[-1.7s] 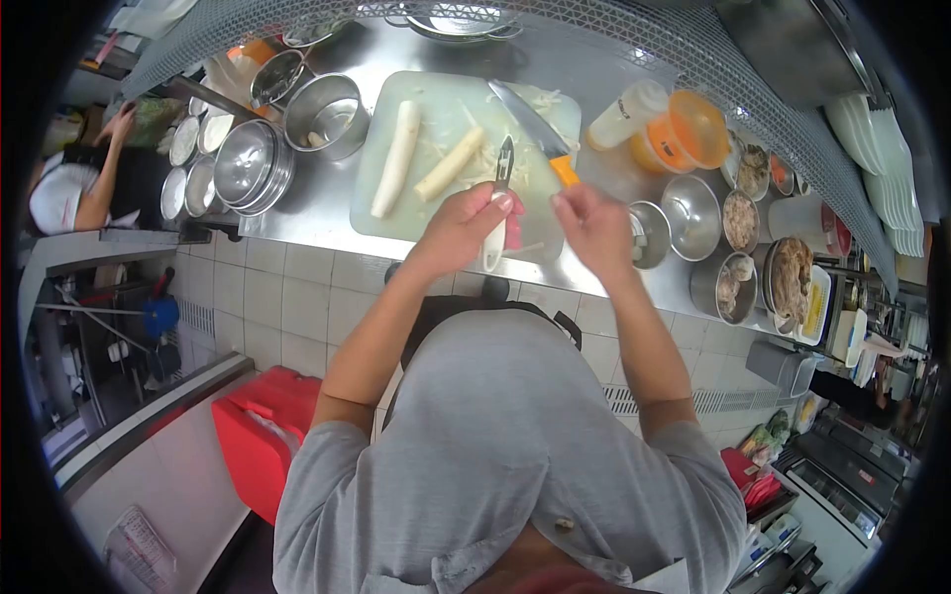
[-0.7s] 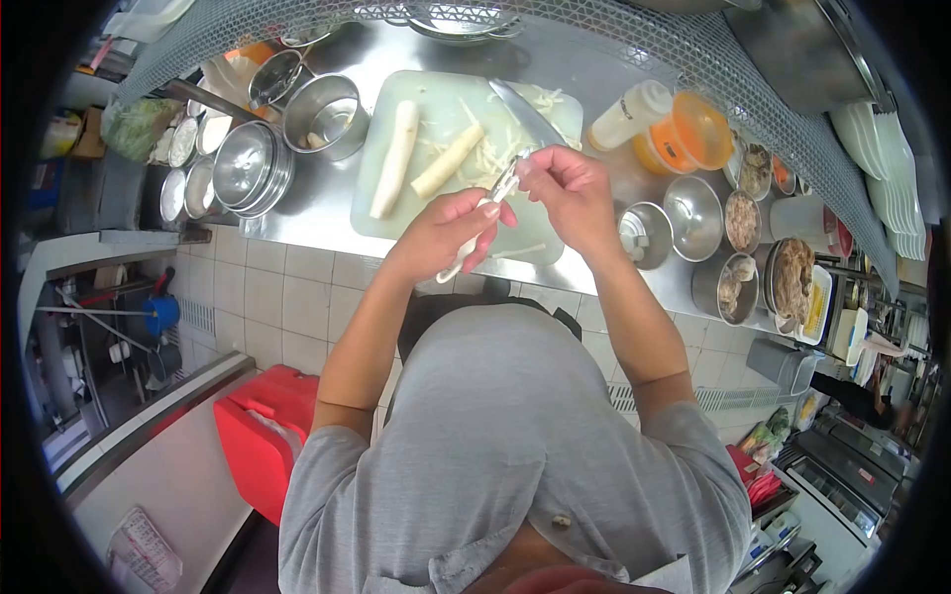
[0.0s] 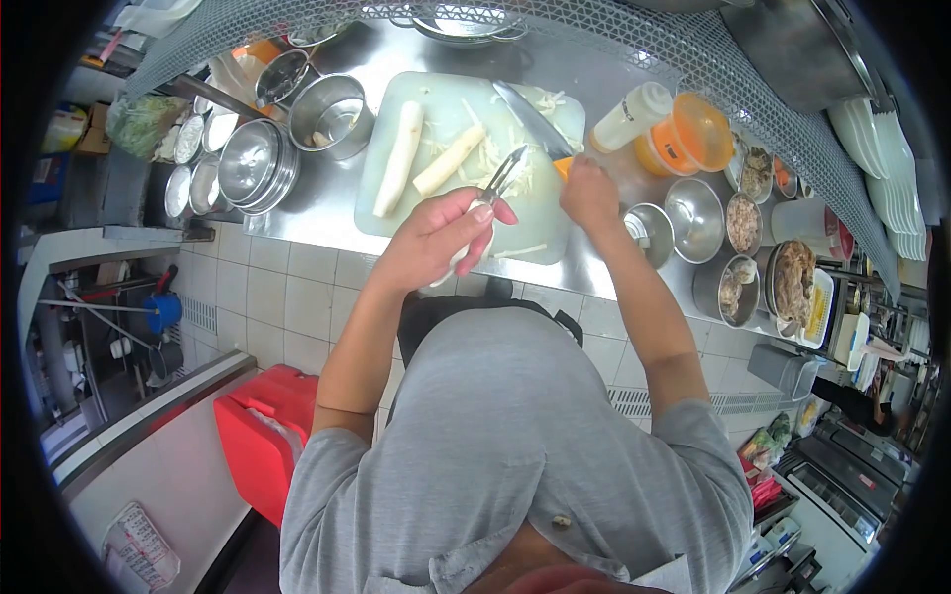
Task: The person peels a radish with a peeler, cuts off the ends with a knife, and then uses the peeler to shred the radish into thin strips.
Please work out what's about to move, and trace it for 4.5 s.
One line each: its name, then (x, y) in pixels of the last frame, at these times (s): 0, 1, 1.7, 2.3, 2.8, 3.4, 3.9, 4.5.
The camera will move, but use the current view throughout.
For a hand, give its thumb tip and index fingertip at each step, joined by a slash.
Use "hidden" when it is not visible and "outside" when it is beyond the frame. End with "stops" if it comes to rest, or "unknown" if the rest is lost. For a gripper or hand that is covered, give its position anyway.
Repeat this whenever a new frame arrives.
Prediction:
white-handled peeler: (480, 203) (452, 236) stops
orange-handled knife: (559, 151) (566, 275) (553, 275) (552, 276) (546, 276) (547, 274) (543, 275) (532, 269)
left hand: (489, 207)/(509, 224) (459, 226)/(463, 238) stops
right hand: (571, 183)/(580, 168) (597, 318)/(595, 292) (583, 315)/(581, 289) (585, 317)/(580, 292) (581, 323)/(574, 294) (580, 324)/(574, 292) (582, 326)/(574, 293) (580, 316)/(575, 282)

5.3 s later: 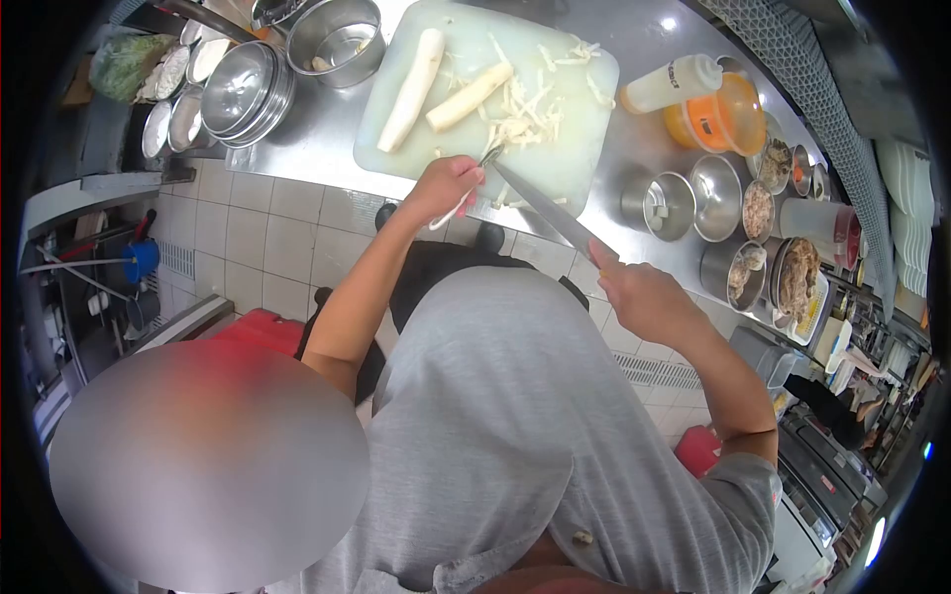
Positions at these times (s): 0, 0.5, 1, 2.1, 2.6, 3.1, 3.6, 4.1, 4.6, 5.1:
white-handled peeler: (470, 181) (472, 176) (468, 165) (476, 180) (475, 183) (467, 186) (479, 183) (507, 174) stops
orange-handled knife: (574, 233) (586, 234) (595, 231) (592, 235) (575, 231) (580, 239) (626, 240) (619, 257) (614, 244) (611, 238)
left hand: (481, 174)/(479, 187) (479, 165)/(482, 178) (476, 170)/(477, 167) (480, 173)/(485, 186) (484, 177)/(483, 189) (477, 175)/(473, 185) (470, 188)/(487, 177) (495, 163)/(505, 173) (497, 166)/(504, 164) (500, 173)/(505, 166)
right hand: (606, 284)/(596, 240) (614, 299)/(613, 251) (622, 296)/(625, 247) (616, 296)/(618, 251) (601, 287)/(599, 247) (607, 293)/(607, 254) (650, 290)/(648, 258) (642, 288)/(645, 260) (641, 274)/(642, 242) (642, 266)/(640, 233)

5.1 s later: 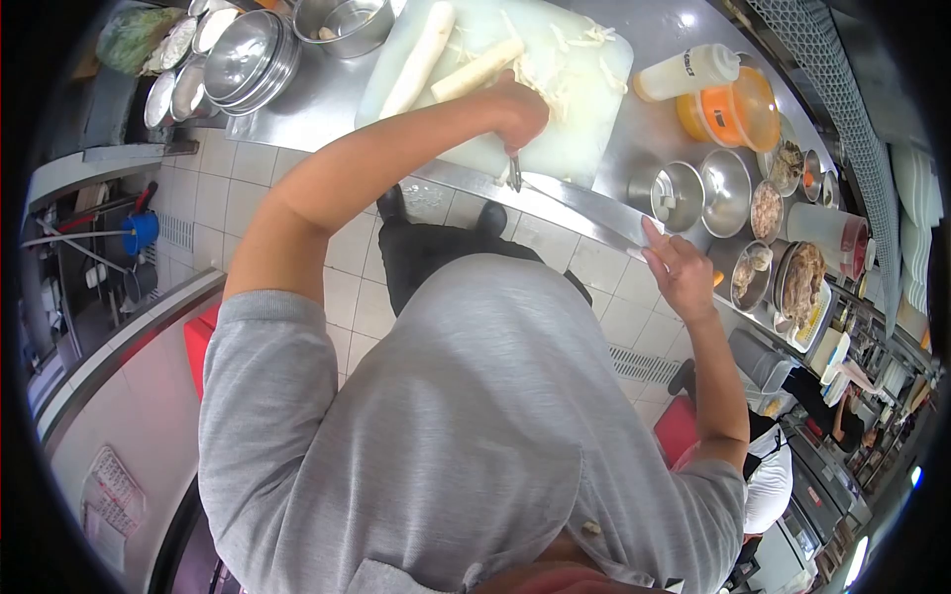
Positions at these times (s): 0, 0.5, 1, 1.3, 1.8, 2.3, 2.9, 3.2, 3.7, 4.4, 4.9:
white-handled peeler: (513, 150) (511, 151) (510, 148) (512, 151) (505, 129) (503, 148) (524, 133) (556, 133) (590, 136) (584, 143) (526, 181)
orange-handled knife: (617, 223) (615, 225) (609, 223) (617, 221) (644, 209) (606, 114) (598, 93) stops
shorter white radish: (478, 68) (478, 68) (478, 68) (478, 68) (478, 68) (478, 68) (478, 68) (478, 68) (490, 64) (499, 107) (511, 108)
left hand: (505, 149)/(510, 143) (505, 151)/(509, 144) (500, 150)/(507, 143) (503, 151)/(509, 143) (506, 139)/(507, 128) (504, 154)/(502, 138) (527, 135)/(513, 123) (508, 114)/(496, 95) (484, 84)/(476, 52) (480, 72)/(523, 95) (502, 77)/(549, 95)
right hand: (647, 254)/(647, 219) (644, 255)/(642, 219) (641, 257)/(639, 221) (650, 250)/(647, 213) (671, 255)/(678, 218) (614, 168)/(629, 135) (515, 178)/(530, 130) (548, 163)/(542, 138) (595, 150)/(564, 160) (584, 156)/(579, 143) (535, 201)/(545, 180)

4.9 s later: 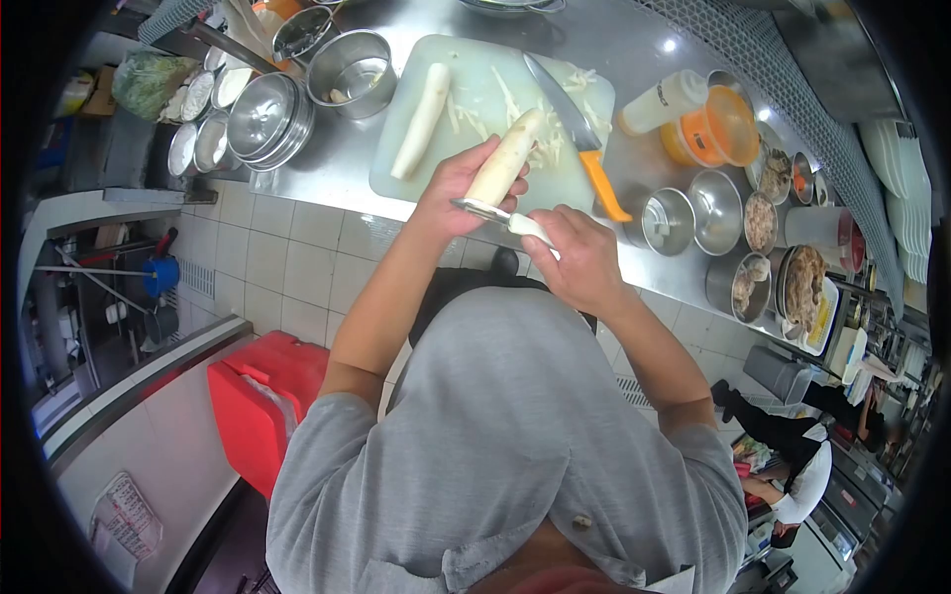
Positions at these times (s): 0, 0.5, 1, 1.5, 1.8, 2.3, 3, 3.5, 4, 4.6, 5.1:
white-handled peeler: (519, 224) (508, 233) (556, 180) (515, 217) (515, 212) (534, 197) (556, 170) (590, 168) (573, 174) (611, 123) (528, 212)
shorter white radish: (504, 160) (495, 173) (488, 181) (500, 159) (502, 157) (502, 149) (505, 150) (499, 131) (509, 142) (511, 157) (511, 148)
left hand: (492, 135)/(534, 146) (481, 150)/(515, 159) (470, 158)/(508, 162) (485, 133)/(524, 141) (487, 131)/(525, 140) (487, 124)/(526, 134) (488, 117)/(528, 131) (483, 97)/(522, 113) (500, 112)/(535, 126) (501, 124)/(537, 138) (502, 117)/(541, 133)
right hand: (527, 241)/(535, 222) (517, 250)/(522, 228) (563, 193)/(566, 189) (523, 233)/(534, 214) (523, 228)/(532, 208) (540, 213)/(548, 193) (562, 187)/(566, 178) (594, 177)/(607, 172) (574, 192)/(584, 187) (608, 135)/(617, 141) (532, 230)/(548, 217)

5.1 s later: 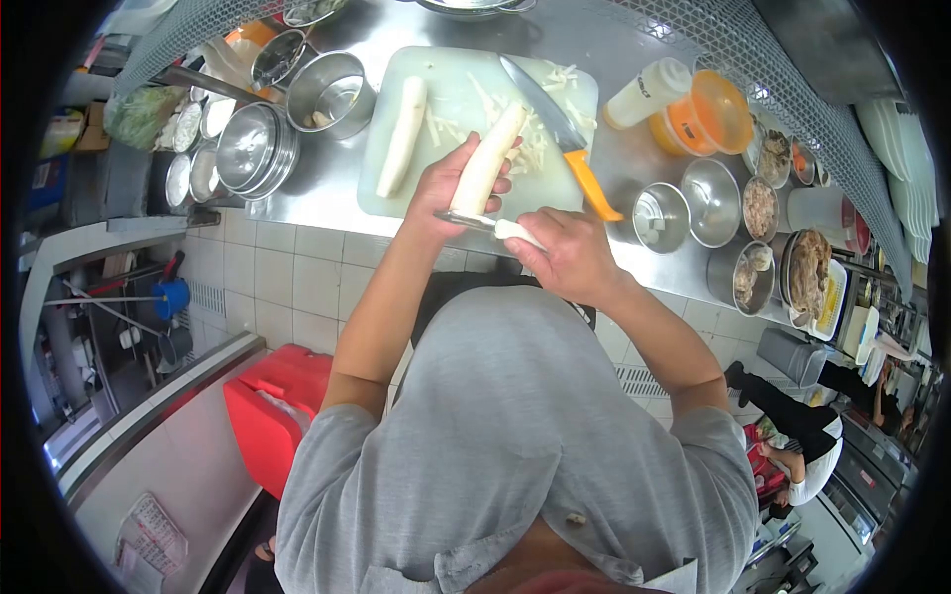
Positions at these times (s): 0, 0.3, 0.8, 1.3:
white-handled peeler: (504, 229) (502, 232) (579, 134) (577, 177)
shorter white radish: (486, 162) (485, 163) (482, 182) (475, 163)
left hand: (472, 132)/(516, 142) (468, 134)/(516, 143) (465, 150)/(511, 160) (458, 138)/(493, 143)
right hand: (508, 246)/(526, 232) (507, 249)/(523, 231) (577, 148)/(585, 148) (576, 194)/(593, 192)

